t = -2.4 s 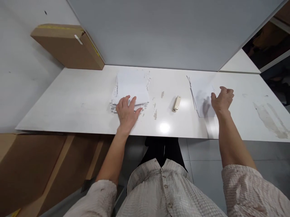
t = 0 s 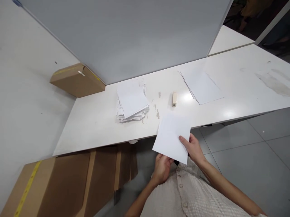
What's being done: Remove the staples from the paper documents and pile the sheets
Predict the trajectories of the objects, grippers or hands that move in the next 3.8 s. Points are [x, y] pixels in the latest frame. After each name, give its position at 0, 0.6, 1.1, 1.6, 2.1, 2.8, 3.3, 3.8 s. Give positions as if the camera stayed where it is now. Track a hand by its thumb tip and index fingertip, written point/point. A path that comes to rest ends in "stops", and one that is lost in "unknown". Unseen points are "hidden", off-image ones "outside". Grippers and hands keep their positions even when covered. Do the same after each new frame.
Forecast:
set of white paper sheets: [173, 137] [177, 136] [181, 124] [174, 119] [172, 114] [174, 113] [180, 121] [185, 122]
left hand: [169, 152]/[169, 149] [166, 136]/[168, 139] [160, 126]/[159, 117] [158, 118]/[156, 111] [154, 112]/[157, 109] [154, 112]/[155, 113] [171, 116]/[172, 114] [173, 112]/[175, 111]
right hand: [181, 137]/[181, 135] [187, 135]/[188, 136] [192, 118]/[190, 114] [185, 113]/[182, 110] [188, 107]/[187, 104] [192, 103]/[191, 106] [191, 108]/[193, 113] [196, 105]/[197, 110]

